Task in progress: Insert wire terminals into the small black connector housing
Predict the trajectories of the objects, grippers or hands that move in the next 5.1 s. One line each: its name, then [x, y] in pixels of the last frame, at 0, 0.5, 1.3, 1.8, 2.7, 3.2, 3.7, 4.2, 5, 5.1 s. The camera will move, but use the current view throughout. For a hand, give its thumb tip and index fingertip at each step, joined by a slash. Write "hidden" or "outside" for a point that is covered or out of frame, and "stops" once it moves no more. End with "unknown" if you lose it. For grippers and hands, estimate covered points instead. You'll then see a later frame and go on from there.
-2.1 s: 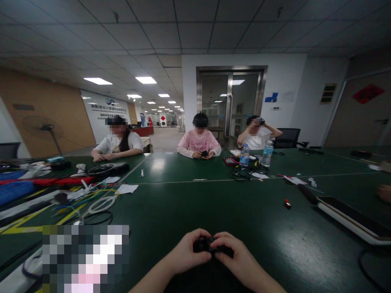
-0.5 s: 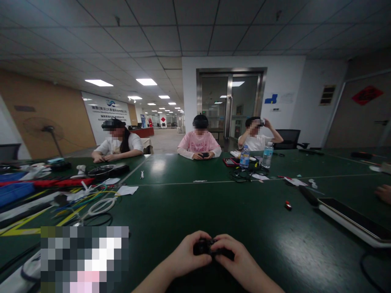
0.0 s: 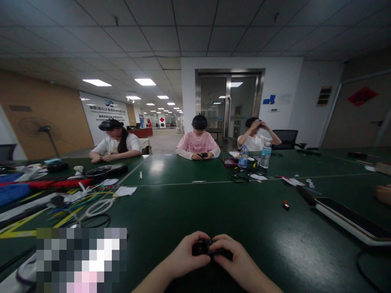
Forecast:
small metal terminal piece: hidden hidden hidden hidden [209, 247] [211, 247] [211, 249] [211, 248] [216, 242] [219, 236]
right hand: [216, 258]/[209, 252] [216, 258]/[209, 253] [216, 258]/[209, 253] [216, 258]/[209, 253] [216, 258]/[209, 252] [215, 258]/[209, 245] [215, 258]/[209, 247] [215, 257]/[210, 248] [217, 244]/[214, 239] [219, 238]/[216, 234]

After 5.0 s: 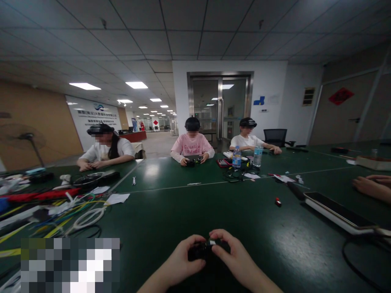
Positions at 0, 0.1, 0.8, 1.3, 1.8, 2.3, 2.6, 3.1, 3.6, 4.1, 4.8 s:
small metal terminal piece: [211, 243] [214, 238] [227, 225] [225, 224] [214, 237] [207, 250] [208, 251] [207, 252] [207, 251] [206, 251] [207, 254]
right hand: [213, 246]/[209, 241] [214, 240]/[212, 236] [228, 225]/[227, 220] [227, 226]/[225, 219] [215, 239]/[212, 232] [210, 257]/[205, 250] [212, 259]/[205, 246] [213, 261]/[204, 253] [212, 260]/[205, 247] [212, 258]/[205, 241] [211, 265]/[204, 254]

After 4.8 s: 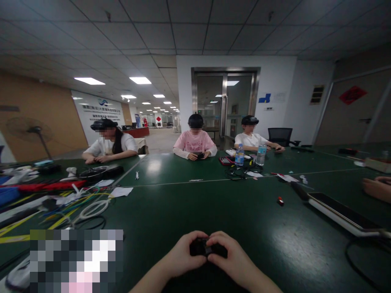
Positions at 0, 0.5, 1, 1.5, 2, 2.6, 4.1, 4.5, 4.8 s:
black connector housing: [200, 247] [200, 247] [201, 247] [202, 246] [202, 241] [201, 239] [201, 241] stops
small metal terminal piece: [208, 248] [208, 248] [208, 247] [208, 246] [228, 220] [229, 216] [225, 221] [208, 243] [209, 244]
right hand: [211, 258]/[206, 248] [211, 256]/[205, 246] [211, 255]/[204, 246] [212, 252]/[205, 244] [225, 225]/[225, 214] [231, 219]/[229, 213] [226, 224]/[224, 217] [210, 250]/[206, 242] [212, 252]/[205, 240]

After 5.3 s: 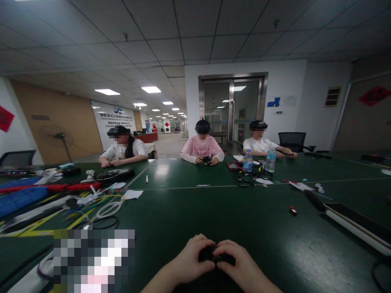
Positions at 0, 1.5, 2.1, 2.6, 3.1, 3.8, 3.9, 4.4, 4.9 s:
left hand: [213, 269]/[218, 249] [206, 263]/[211, 244] [207, 263]/[211, 244] [205, 263]/[212, 245] [204, 261]/[212, 245] [206, 262]/[211, 243] [205, 261]/[211, 243] [204, 260]/[212, 245] [204, 260]/[212, 246]
right hand: [219, 265]/[212, 257] [217, 261]/[212, 247] [215, 262]/[211, 252] stops

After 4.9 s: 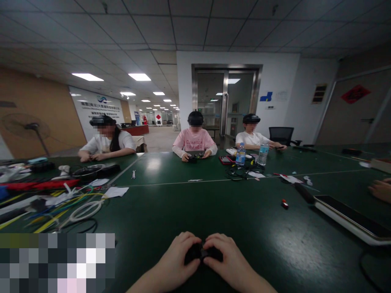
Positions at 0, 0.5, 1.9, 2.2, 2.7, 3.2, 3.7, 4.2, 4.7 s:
small metal terminal piece: [203, 253] [204, 251] [229, 224] [226, 226] [212, 242] [205, 249] [204, 250] [203, 247] [203, 247]
left hand: [195, 262]/[204, 246] [196, 264]/[204, 245] [198, 262]/[202, 239] [201, 263]/[205, 240] [201, 264]/[204, 240] [201, 266]/[204, 243] [201, 263]/[203, 243] [201, 261]/[204, 242] [200, 262]/[204, 238]
right hand: [208, 262]/[202, 251] [208, 258]/[203, 250] [228, 228]/[227, 220] [226, 230]/[224, 221] [212, 247]/[209, 239] [209, 257]/[204, 249] [208, 256]/[204, 251] [210, 259]/[202, 254] [210, 257]/[205, 254]

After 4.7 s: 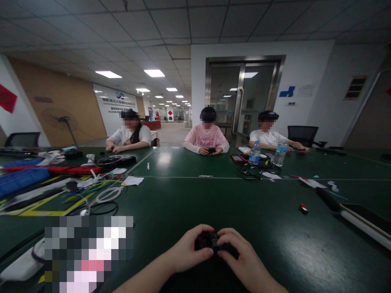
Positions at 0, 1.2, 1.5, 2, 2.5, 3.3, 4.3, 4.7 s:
left hand: [211, 254]/[215, 232] [213, 251]/[214, 246] [211, 252]/[215, 245] [212, 252]/[215, 247] [211, 251]/[215, 244] [211, 253]/[216, 240] [210, 256]/[214, 231] [211, 259]/[216, 239]
right hand: [221, 251]/[216, 247] [223, 252]/[220, 249] [222, 251]/[219, 247] [222, 253]/[219, 248] [222, 252]/[218, 247] [222, 253]/[219, 247] [219, 254]/[214, 240] [220, 255]/[215, 244]

